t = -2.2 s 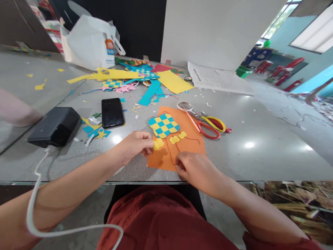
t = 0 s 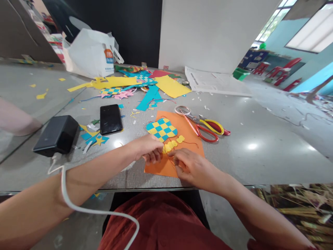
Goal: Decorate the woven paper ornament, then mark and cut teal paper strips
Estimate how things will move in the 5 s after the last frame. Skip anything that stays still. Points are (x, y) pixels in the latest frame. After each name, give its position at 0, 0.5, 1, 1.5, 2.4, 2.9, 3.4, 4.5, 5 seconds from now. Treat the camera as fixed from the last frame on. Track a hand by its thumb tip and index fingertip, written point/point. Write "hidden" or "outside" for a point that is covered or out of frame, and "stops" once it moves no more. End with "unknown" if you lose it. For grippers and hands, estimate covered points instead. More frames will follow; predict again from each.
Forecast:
right hand: (178, 165)/(174, 167) (177, 165)/(172, 167) (176, 168)/(172, 168) (177, 166)/(171, 166) (177, 168)/(170, 165) (176, 168)/(170, 166) (177, 168)/(170, 166) (180, 163)/(169, 159) (178, 158)/(168, 154)

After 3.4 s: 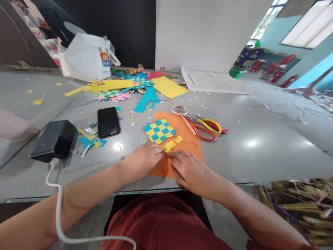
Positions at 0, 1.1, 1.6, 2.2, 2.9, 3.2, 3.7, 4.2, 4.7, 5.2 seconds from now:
teal and yellow woven paper ornament with red strings: (160, 131) (160, 131) (160, 131) (160, 131) (160, 131) (160, 131) (160, 132) (160, 130) (161, 132) (163, 137)
right hand: (176, 169)/(169, 167) (179, 163)/(168, 160) (177, 159)/(166, 155) (179, 162)/(171, 164) (187, 157)/(178, 157) (184, 162)/(176, 162) (174, 132)/(169, 131) (163, 118)/(166, 120) (161, 111)/(163, 106) (167, 71)/(165, 72)

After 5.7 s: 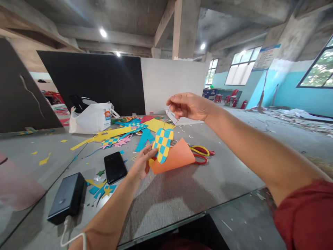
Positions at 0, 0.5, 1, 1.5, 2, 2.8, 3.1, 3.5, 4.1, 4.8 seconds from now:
teal and yellow woven paper ornament with red strings: (163, 144) (167, 138) (173, 131) (167, 130) (177, 126) (178, 130) (170, 137) (167, 132) (157, 139) (189, 163)
left hand: (157, 146)/(160, 146) (149, 140)/(161, 152) (159, 146)/(166, 153) (164, 153)/(161, 153) (159, 149)/(155, 148) (169, 158)/(167, 159) (170, 177)/(173, 170) (171, 175)/(173, 166) (174, 179)/(180, 171) (177, 160)/(174, 156)
right hand: (168, 99)/(167, 104) (170, 88)/(171, 93) (174, 87)/(172, 91) (173, 96)/(172, 92) (176, 91)/(179, 93) (171, 92)/(178, 91) (170, 95)/(177, 96) (170, 98)/(175, 100) (170, 104)/(173, 106) (173, 124)/(177, 127)

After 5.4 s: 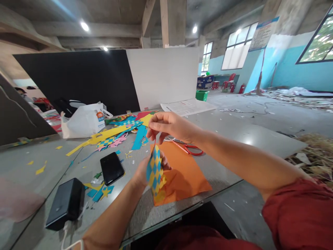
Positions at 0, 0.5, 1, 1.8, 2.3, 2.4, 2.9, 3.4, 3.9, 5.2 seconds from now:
teal and yellow woven paper ornament with red strings: (155, 169) (157, 160) (164, 149) (161, 146) stops
left hand: (160, 153)/(162, 158) (167, 161)/(172, 163) (159, 151)/(176, 160) (174, 162)/(177, 165) (167, 161)/(171, 163) (165, 162)/(169, 162) (164, 163)/(167, 165) (163, 163)/(167, 164) (164, 164)/(167, 167) (165, 163)/(166, 169)
right hand: (147, 125)/(151, 128) (159, 121)/(159, 121) (164, 123)/(161, 121) (155, 124)/(155, 125) (165, 145)/(162, 146) (168, 152)/(163, 153) (171, 157)/(167, 159) (170, 158)/(173, 160) (169, 160)/(174, 162) (176, 141)/(185, 146)

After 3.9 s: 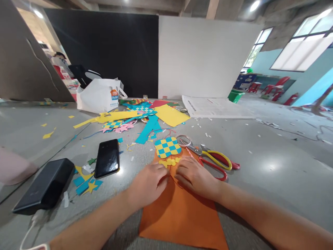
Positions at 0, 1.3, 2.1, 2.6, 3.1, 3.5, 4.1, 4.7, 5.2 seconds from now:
right hand: (175, 174)/(180, 178) (191, 152)/(202, 164) (193, 153)/(193, 157) (192, 154)/(193, 158) (194, 153)/(193, 157) stops

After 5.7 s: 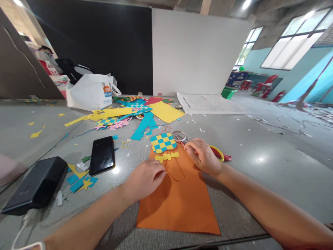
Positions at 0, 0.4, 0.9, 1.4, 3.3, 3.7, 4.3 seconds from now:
teal and yellow woven paper piece: (107, 122) (107, 122) (107, 122) (107, 122) hidden (105, 103) (136, 121)
left hand: (163, 171)/(164, 177) (166, 172)/(168, 178) (177, 197)/(175, 200) (178, 197)/(174, 199) unknown
right hand: (187, 147)/(187, 153) (186, 147)/(186, 152) (177, 148)/(175, 147) (166, 150)/(165, 146) unknown

